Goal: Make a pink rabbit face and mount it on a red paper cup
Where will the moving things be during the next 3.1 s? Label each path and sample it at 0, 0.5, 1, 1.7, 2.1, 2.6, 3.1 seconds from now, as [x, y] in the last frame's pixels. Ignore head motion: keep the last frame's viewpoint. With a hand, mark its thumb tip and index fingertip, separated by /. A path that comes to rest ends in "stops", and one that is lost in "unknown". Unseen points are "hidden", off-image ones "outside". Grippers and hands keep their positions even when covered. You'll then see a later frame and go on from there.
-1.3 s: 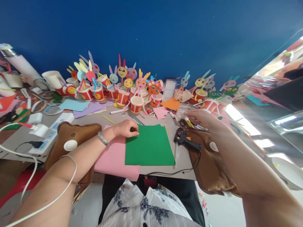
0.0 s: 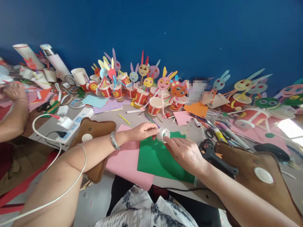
small round clear plastic lid: [163, 135] [174, 132] [163, 152] [164, 156] [164, 156] [164, 155] [137, 167]
left hand: [163, 131]/[155, 137] [153, 154]/[153, 147] [149, 142]/[150, 140] [143, 140]/[141, 134] [136, 132]/[138, 130] [123, 119]/[122, 117] [113, 117]/[101, 122]
right hand: [167, 143]/[163, 140] [175, 142]/[173, 137] [175, 164]/[165, 158] [179, 168]/[167, 160] [179, 167]/[166, 159] [176, 162]/[165, 158] [146, 167]/[141, 165]

